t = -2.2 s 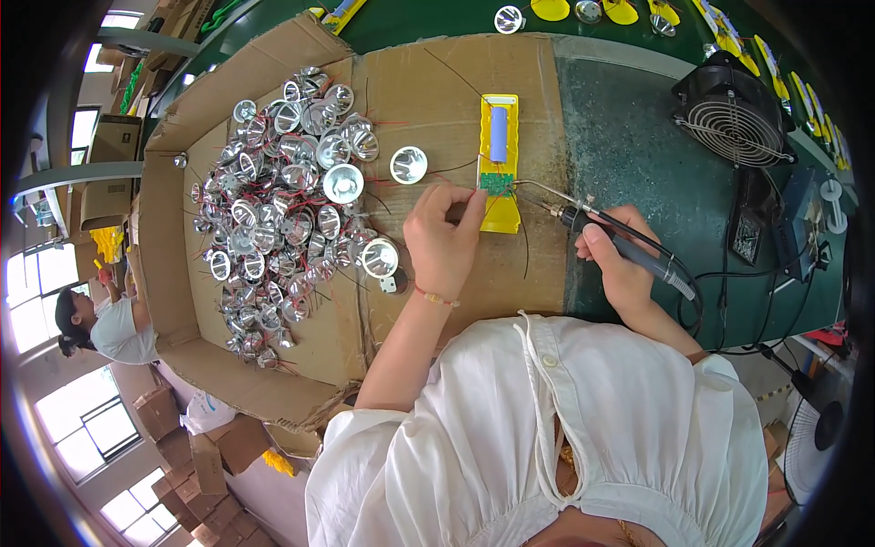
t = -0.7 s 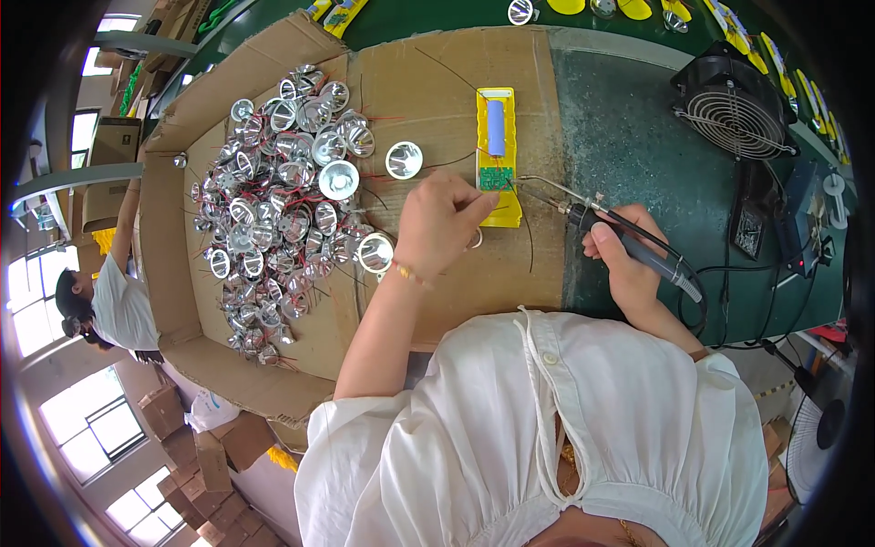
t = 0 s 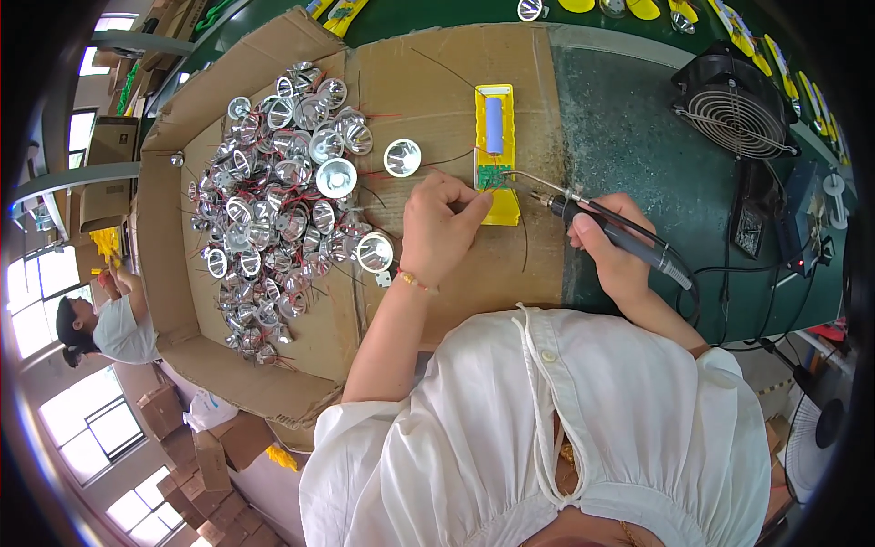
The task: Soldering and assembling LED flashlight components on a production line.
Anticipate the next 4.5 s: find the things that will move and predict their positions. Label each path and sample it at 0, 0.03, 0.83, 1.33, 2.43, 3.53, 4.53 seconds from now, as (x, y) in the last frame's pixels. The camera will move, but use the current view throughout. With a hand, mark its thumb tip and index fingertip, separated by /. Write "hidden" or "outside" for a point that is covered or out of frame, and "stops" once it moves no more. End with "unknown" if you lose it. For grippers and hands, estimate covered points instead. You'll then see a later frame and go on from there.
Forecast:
soldering iron with solder feeder: (618, 235) (617, 235) (619, 236) (622, 237) (667, 234) (655, 246) (612, 236)
yellow flashlight housing with battery: (495, 155) (495, 155) (495, 155) (495, 155) (506, 3) outside outside
silver LED reflector with wires: hidden hidden hidden hidden (512, 56) (515, 11) (515, 11)
silver LED reflector with wires: (402, 157) (402, 157) (402, 157) (402, 157) (402, 157) (412, 148) (481, 254)
right hand: (580, 217)/(584, 212) (578, 215)/(582, 210) (581, 214)/(586, 210) (588, 217)/(593, 211) (647, 213)/(648, 211) (627, 225)/(629, 222) (574, 219)/(580, 214)

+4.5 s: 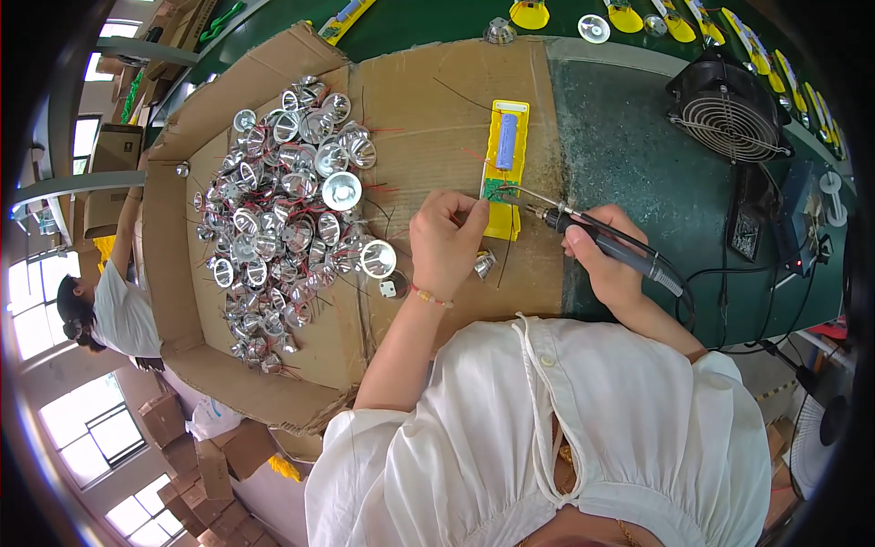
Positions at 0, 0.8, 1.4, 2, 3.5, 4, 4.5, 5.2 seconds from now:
soldering iron with solder feeder: (610, 243) (625, 250) (627, 252) (617, 250) (623, 248) (619, 247) stops
left hand: (482, 204)/(476, 211) (480, 201)/(474, 207) (490, 224)/(482, 219) (496, 211)/(488, 212) (482, 216)/(476, 215) (490, 206)/(483, 207) stops
right hand: (572, 228)/(578, 223) (595, 230)/(597, 226) (597, 233)/(601, 229) (581, 233)/(587, 229) (592, 230)/(594, 225) (585, 229)/(589, 225) (581, 224)/(583, 218) unknown

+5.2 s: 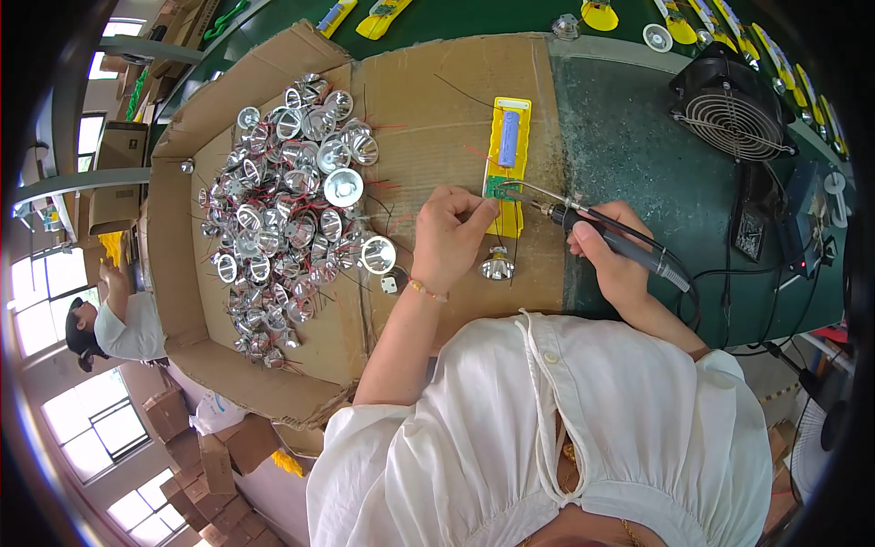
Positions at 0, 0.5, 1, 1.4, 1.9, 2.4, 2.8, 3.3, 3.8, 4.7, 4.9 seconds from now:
soldering iron with solder feeder: (621, 239) (626, 240) (713, 294) (735, 319) (681, 277) (671, 245) (663, 253) (683, 242) (672, 272) (621, 271) (618, 272)
yellow flashlight housing with battery: (507, 167) (507, 167) (507, 167) (507, 167) (507, 165) (509, 53) (520, 12) stops
yellow flashlight housing with battery: (383, 15) (383, 15) (383, 15) (383, 15) (383, 15) (383, 15) (427, 9) (506, 190) stops
silver LED reflector with wires: (496, 265) (493, 265) (483, 264) (483, 264) (496, 264) (503, 119) (507, 34) stops
silver LED reflector with wires: (377, 254) (377, 254) (377, 254) (377, 254) (377, 254) (377, 254) (377, 255) (377, 255) (388, 250) (400, 265) (400, 265)
left hand: (493, 203)/(487, 206) (490, 202)/(482, 207) (466, 207)/(463, 212) (464, 200)/(464, 206) (475, 203)/(470, 207) (488, 78)/(480, 87) (421, 42)/(399, 26) (400, 255)/(389, 241) (426, 265)/(425, 263) (493, 236)/(486, 238) (493, 237)/(485, 238)

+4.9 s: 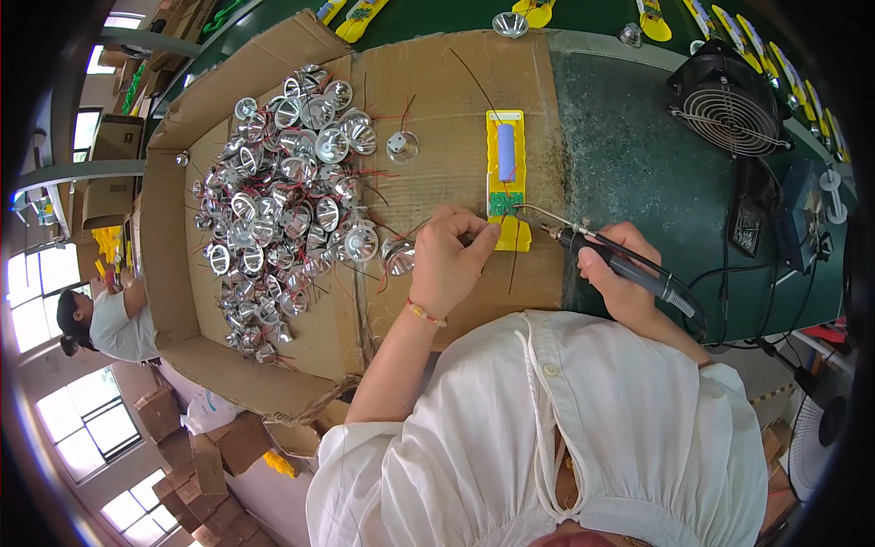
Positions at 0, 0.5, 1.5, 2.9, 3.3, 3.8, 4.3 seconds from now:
soldering iron with solder feeder: (619, 263) (629, 263) (617, 256) (633, 252) (634, 255) (629, 256) (622, 256)
right hand: (585, 250)/(595, 244) (590, 247)/(598, 240) (583, 241)/(589, 234) (596, 235)/(599, 231) (596, 238)/(599, 234) (592, 243)/(598, 237) (585, 242)/(590, 237)

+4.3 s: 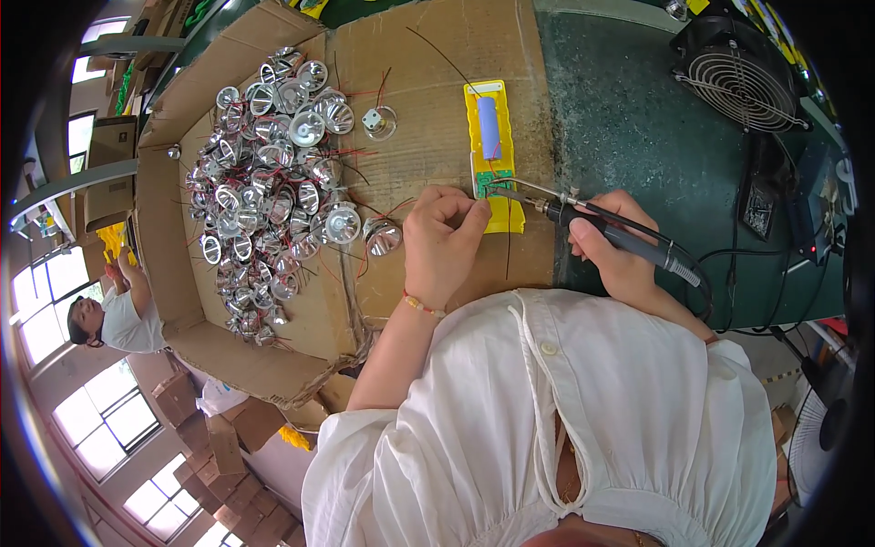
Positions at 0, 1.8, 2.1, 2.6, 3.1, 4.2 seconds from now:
soldering iron with solder feeder: (618, 237) (674, 213) (674, 222) (627, 242) (627, 241) (672, 211)
left hand: (482, 204)/(477, 208) (433, 123)/(397, 112) (400, 111)/(386, 108) (474, 198)/(467, 201) (481, 193)/(473, 200) (494, 187)/(487, 193)
right hand: (576, 220)/(583, 214) (643, 187)/(645, 184) (646, 193)/(646, 190) (586, 225)/(595, 217) (582, 221)/(591, 214) (635, 185)/(635, 187)

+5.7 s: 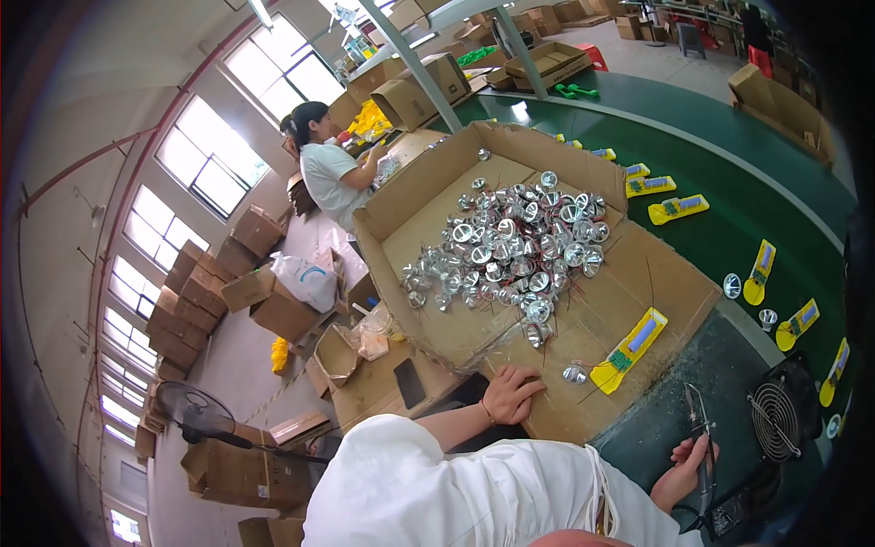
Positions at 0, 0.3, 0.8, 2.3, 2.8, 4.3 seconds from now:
soldering iron with solder feeder: (704, 451) (704, 461) (697, 457) (709, 456) (708, 453) (645, 450)
left hand: (527, 396)/(542, 381) (528, 400)/(543, 384) (527, 399)/(542, 381) (528, 405)/(545, 384) (528, 397)/(539, 387) (604, 377)/(604, 375)
right hand: (708, 433)/(696, 439) (709, 437)/(696, 444) (700, 430)/(693, 435) (711, 433)/(707, 430) (709, 439)/(708, 434) (635, 424)/(642, 424)

